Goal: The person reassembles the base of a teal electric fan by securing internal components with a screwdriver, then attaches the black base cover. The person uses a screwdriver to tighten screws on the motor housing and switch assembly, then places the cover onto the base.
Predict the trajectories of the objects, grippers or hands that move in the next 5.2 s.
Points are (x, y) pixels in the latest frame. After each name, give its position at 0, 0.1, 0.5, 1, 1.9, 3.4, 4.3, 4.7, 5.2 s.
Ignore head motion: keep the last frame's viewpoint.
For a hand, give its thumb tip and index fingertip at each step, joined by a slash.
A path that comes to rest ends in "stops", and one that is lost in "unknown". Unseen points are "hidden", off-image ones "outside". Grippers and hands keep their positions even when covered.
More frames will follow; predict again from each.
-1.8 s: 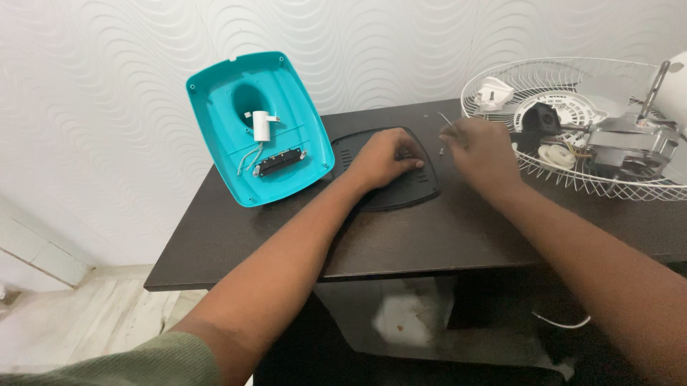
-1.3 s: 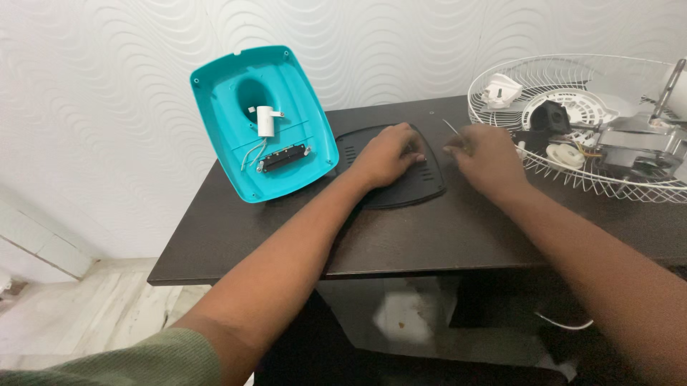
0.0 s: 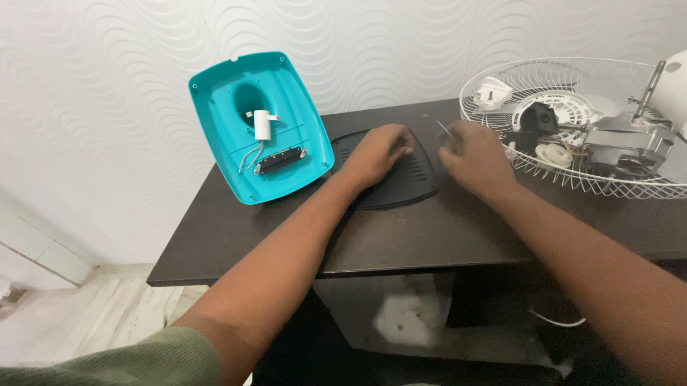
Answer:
teal fan base: (262, 128) (262, 128) (262, 128) (262, 128) (262, 128) (268, 129) (304, 118) (287, 107) (287, 107)
black vented base cover: (391, 176) (391, 176) (391, 176) (391, 176) (391, 176) (374, 132) (384, 133) (375, 144) (303, 101)
yellow-handled screwdriver: (450, 134) (448, 134) (447, 134) (485, 115) (460, 129) (409, 118) (431, 31) (407, 38) (388, 120)
left hand: (410, 149)/(406, 144) (409, 146)/(405, 141) (417, 143)/(411, 137) (436, 141)/(435, 131) (393, 119)/(404, 108) (229, 141)/(189, 101) (279, 112)/(251, 87) (323, 148)/(316, 137) (269, 110)/(279, 119)
right hand: (445, 149)/(446, 140) (446, 148)/(445, 138) (444, 144)/(443, 134) (473, 110)/(464, 103) (444, 126)/(438, 123) (405, 117)/(417, 117) (424, 41)/(430, 51) (401, 49)/(410, 56) (366, 126)/(366, 119)

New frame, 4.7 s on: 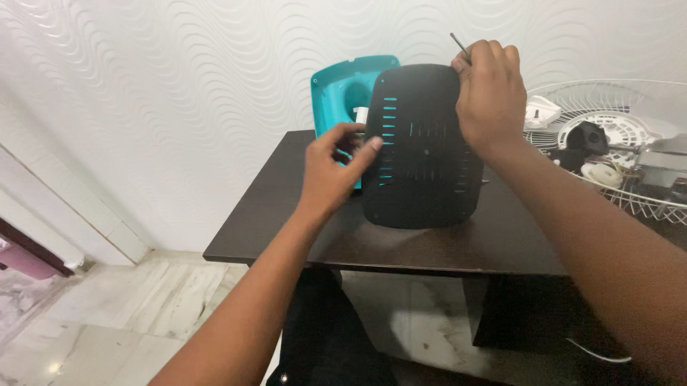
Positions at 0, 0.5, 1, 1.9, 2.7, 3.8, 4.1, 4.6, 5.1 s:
teal fan base: (343, 107) (343, 107) (322, 137) (373, 122) (377, 121) (384, 122) (382, 122) stops
black vented base cover: (423, 147) (358, 103) (371, 119) (380, 116) (380, 117) (389, 121) (386, 121) (384, 122) (379, 121)
yellow-handled screwdriver: (463, 50) (434, 127) (448, 140) (454, 137) (448, 139) (468, 136) (464, 132) (462, 138) (455, 140)
left hand: (373, 147)/(366, 137) (326, 110)/(332, 118) (325, 147)/(298, 125) (360, 146)/(351, 140) (362, 148)/(342, 132) (347, 136)/(344, 130) (364, 149)/(347, 133) (355, 141)/(351, 131) (352, 141)/(349, 134)
right hand: (456, 60)/(464, 68) (413, 131)/(412, 125) (424, 148)/(430, 138) (428, 143)/(438, 135) (428, 150)/(436, 123) (438, 144)/(443, 134) (437, 141)/(443, 130) (435, 146)/(439, 138) (433, 144)/(432, 141)

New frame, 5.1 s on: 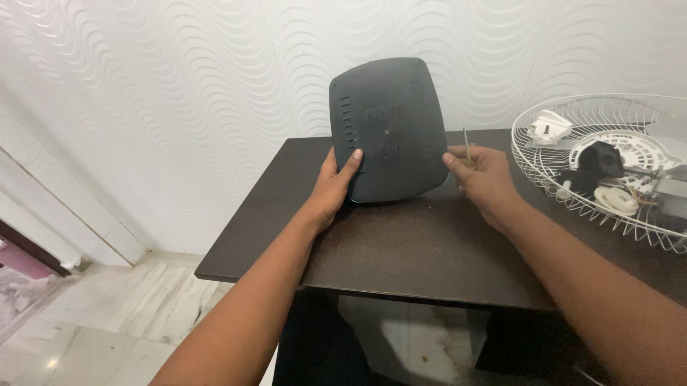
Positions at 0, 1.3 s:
teal fan base: (388, 132) (386, 117)
left hand: (359, 152)/(356, 143) (361, 119)/(342, 96)

